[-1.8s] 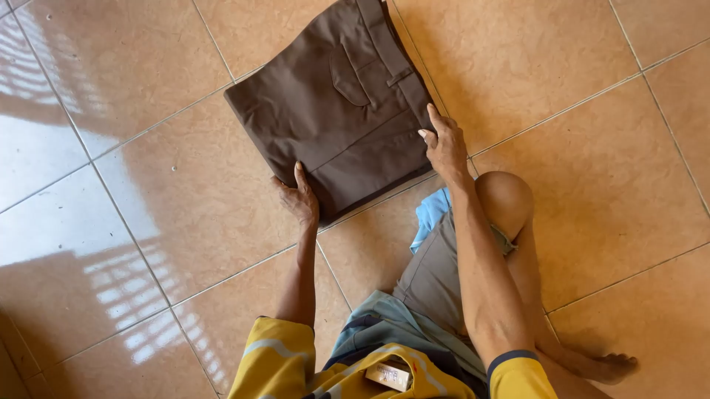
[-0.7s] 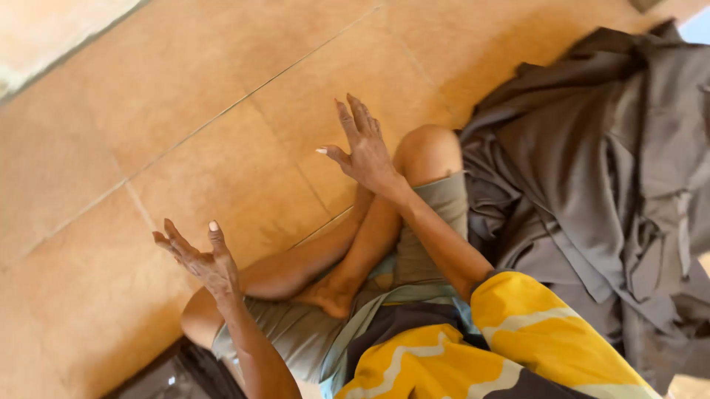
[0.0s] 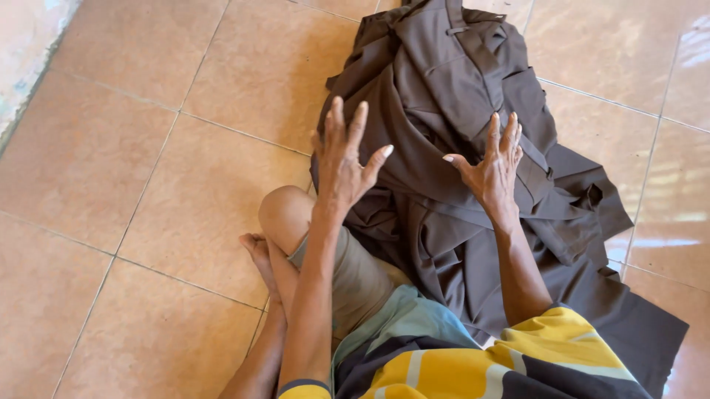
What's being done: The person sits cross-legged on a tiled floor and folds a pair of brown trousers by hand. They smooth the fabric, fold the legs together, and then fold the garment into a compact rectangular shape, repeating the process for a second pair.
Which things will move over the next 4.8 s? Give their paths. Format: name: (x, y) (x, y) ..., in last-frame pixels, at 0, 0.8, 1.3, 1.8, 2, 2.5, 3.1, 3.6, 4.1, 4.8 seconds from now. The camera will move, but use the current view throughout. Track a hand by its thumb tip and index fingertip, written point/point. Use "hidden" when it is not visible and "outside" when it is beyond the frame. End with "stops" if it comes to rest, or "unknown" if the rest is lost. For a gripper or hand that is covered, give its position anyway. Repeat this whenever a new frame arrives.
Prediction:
brown trousers: (438, 94) (429, 116) (403, 113) (389, 155) (354, 153) (166, 274) (171, 300) (164, 370) (185, 356) (183, 341)
left hand: (391, 148)/(364, 104) (411, 184)/(384, 152) (340, 174)/(344, 161) (320, 222)/(324, 219) (275, 237)/(270, 244) outside (212, 353)/(185, 373) outside (194, 386)/(167, 398) (228, 366)/(222, 371)
right hand: (443, 158)/(497, 114) (392, 225)/(410, 229) (385, 228)/(441, 164) (329, 209)/(355, 166) (302, 204)/(321, 170) (188, 311)/(206, 283) (204, 297)/(189, 255) outside/(190, 392) (212, 327)/(195, 321) (189, 248)/(188, 242)

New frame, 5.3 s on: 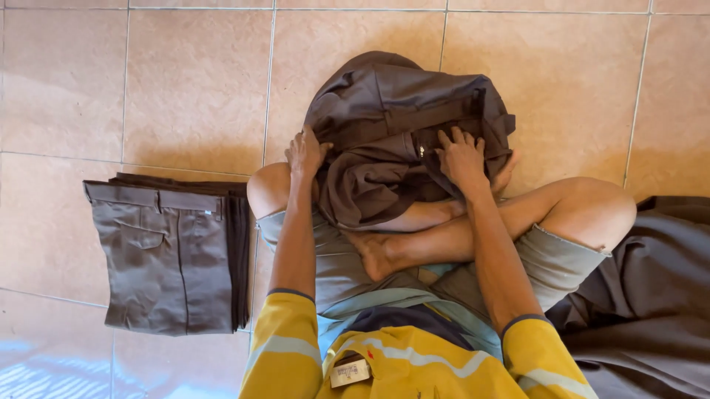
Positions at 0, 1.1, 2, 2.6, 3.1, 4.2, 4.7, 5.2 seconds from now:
brown trousers: (399, 133) (415, 110) (416, 111) (425, 95) (413, 114) (385, 112) (387, 120) (395, 142)
left hand: (331, 145)/(308, 132) (416, 143)/(383, 117) (411, 148)/(395, 124) (465, 141)/(467, 89) (377, 108)/(378, 105) (342, 84)/(329, 71) (375, 133)/(377, 133) (464, 185)/(468, 165)
right hand: (438, 152)/(439, 133) (493, 119)/(491, 135) (481, 120)/(488, 105) (465, 138)/(466, 118) (491, 116)/(475, 109) (465, 138)/(446, 129) (445, 181)/(443, 179) (471, 227)/(477, 222)

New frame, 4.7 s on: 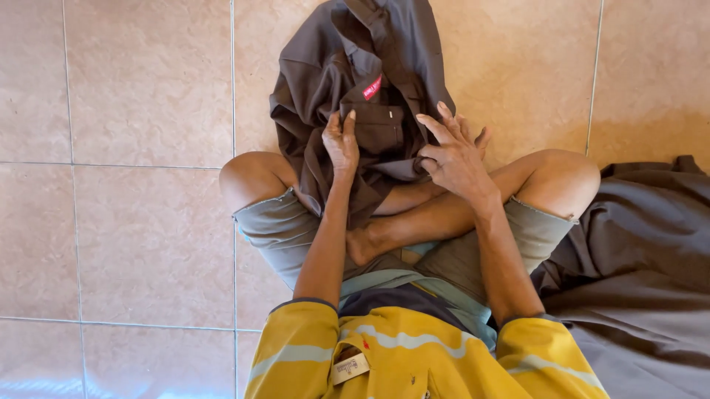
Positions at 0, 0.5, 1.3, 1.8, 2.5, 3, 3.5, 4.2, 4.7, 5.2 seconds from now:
brown trousers: (361, 100) (372, 121) (326, 106) (331, 97) (392, 71) (417, 80) (444, 78) (448, 87) (429, 86) (433, 81)
left hand: (349, 114)/(351, 115) (444, 161)/(447, 140) (251, 108)/(257, 118) (242, 107)/(252, 124) (242, 106)/(239, 111) (249, 111)/(242, 114) (248, 106)/(240, 107) (229, 99)/(218, 107) (210, 98)/(206, 101) (217, 92)/(173, 112)
right hand: (423, 159)/(421, 157) (452, 203)/(457, 198) (348, 186)/(380, 135) (480, 114)/(480, 77) (521, 111)/(526, 116) (480, 107)/(489, 112) (443, 115)/(440, 97) (426, 162)/(426, 134) (429, 124)/(429, 119) (467, 117)/(453, 100)

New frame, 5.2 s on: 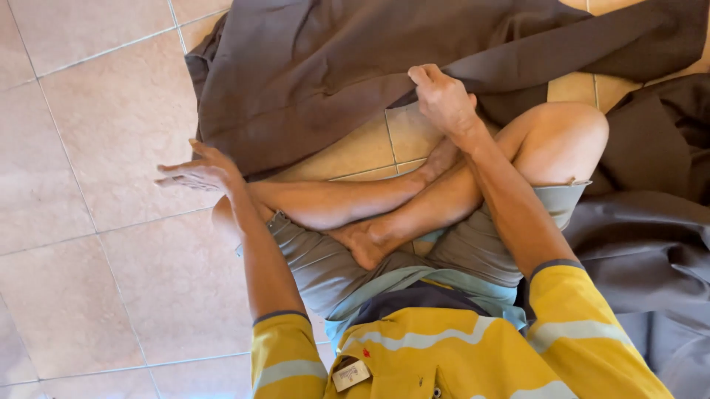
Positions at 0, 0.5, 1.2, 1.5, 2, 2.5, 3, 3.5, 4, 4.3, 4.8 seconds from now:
brown trousers: (394, 67) (405, 41) (342, 63) (318, 67) (297, 61) (302, 76) (303, 77) (307, 81) (281, 85) (277, 91) (283, 92)
left hand: (189, 140)/(155, 173) (365, 86)/(368, 72) (214, 90)/(217, 63) (184, 96)/(187, 85) (222, 170)/(217, 157) (305, 151)/(293, 135) (299, 142)/(291, 131) (294, 131)/(300, 121) (301, 119)/(269, 116) (305, 123)/(275, 113) (324, 123)/(291, 101)
right hand: (441, 93)/(419, 81) (411, 94)/(408, 49) (408, 102)/(404, 75) (441, 66)/(433, 45) (457, 56)/(451, 40) (475, 84)/(472, 65) (504, 46)/(487, 34) (486, 61)/(483, 65) (457, 29)/(469, 27) (461, 68)/(486, 57) (469, 44)/(481, 41)

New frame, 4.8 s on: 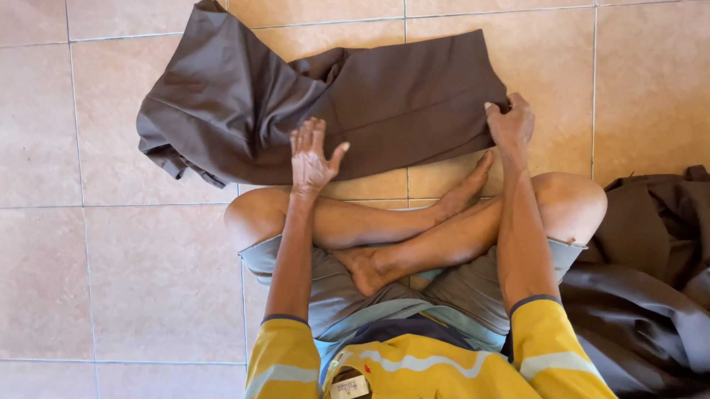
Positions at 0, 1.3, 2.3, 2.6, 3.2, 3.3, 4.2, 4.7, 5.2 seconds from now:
brown trousers: (316, 111) (319, 97) (293, 108) (295, 108) (313, 109) (310, 110) (287, 110) (318, 100) (334, 100)
left hand: (350, 147)/(323, 120) (227, 182)/(220, 166) (303, 154)/(271, 124) (321, 156)/(292, 123) (336, 152)/(307, 117) (335, 152)/(308, 118) (370, 186)/(367, 146) (375, 184)/(372, 152) (382, 182)/(385, 151)
right hand: (489, 107)/(500, 107) (513, 136)/(505, 127) (458, 125)/(471, 125) (480, 141)/(483, 141) (504, 115)/(510, 122) (497, 118)/(508, 128) (458, 98)/(450, 103) (501, 113)/(519, 103) (491, 124)/(500, 111)

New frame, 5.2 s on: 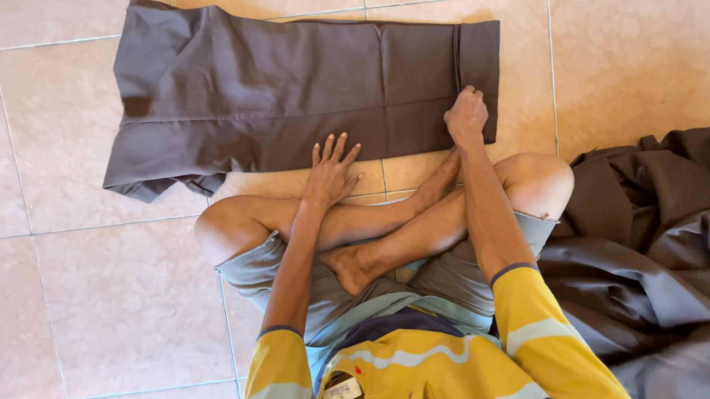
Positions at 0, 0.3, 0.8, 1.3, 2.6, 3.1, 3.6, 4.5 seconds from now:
brown trousers: (302, 98) (275, 92) (303, 90) (321, 86) (313, 82) (302, 90) (299, 89) (283, 98)
left hand: (359, 178)/(359, 146) (358, 180)/(361, 148) (362, 178)/(359, 154) (329, 159)/(320, 166) (174, 98)/(178, 116) (198, 162)/(212, 188) (345, 131)/(329, 103) (311, 127)/(307, 133)
right hand: (460, 110)/(467, 97) (392, 94)/(388, 70) (458, 96)/(477, 81) (385, 131)/(384, 116) (359, 158)/(365, 115) (363, 162)/(362, 117) (366, 163)/(363, 117) (436, 93)/(450, 93)

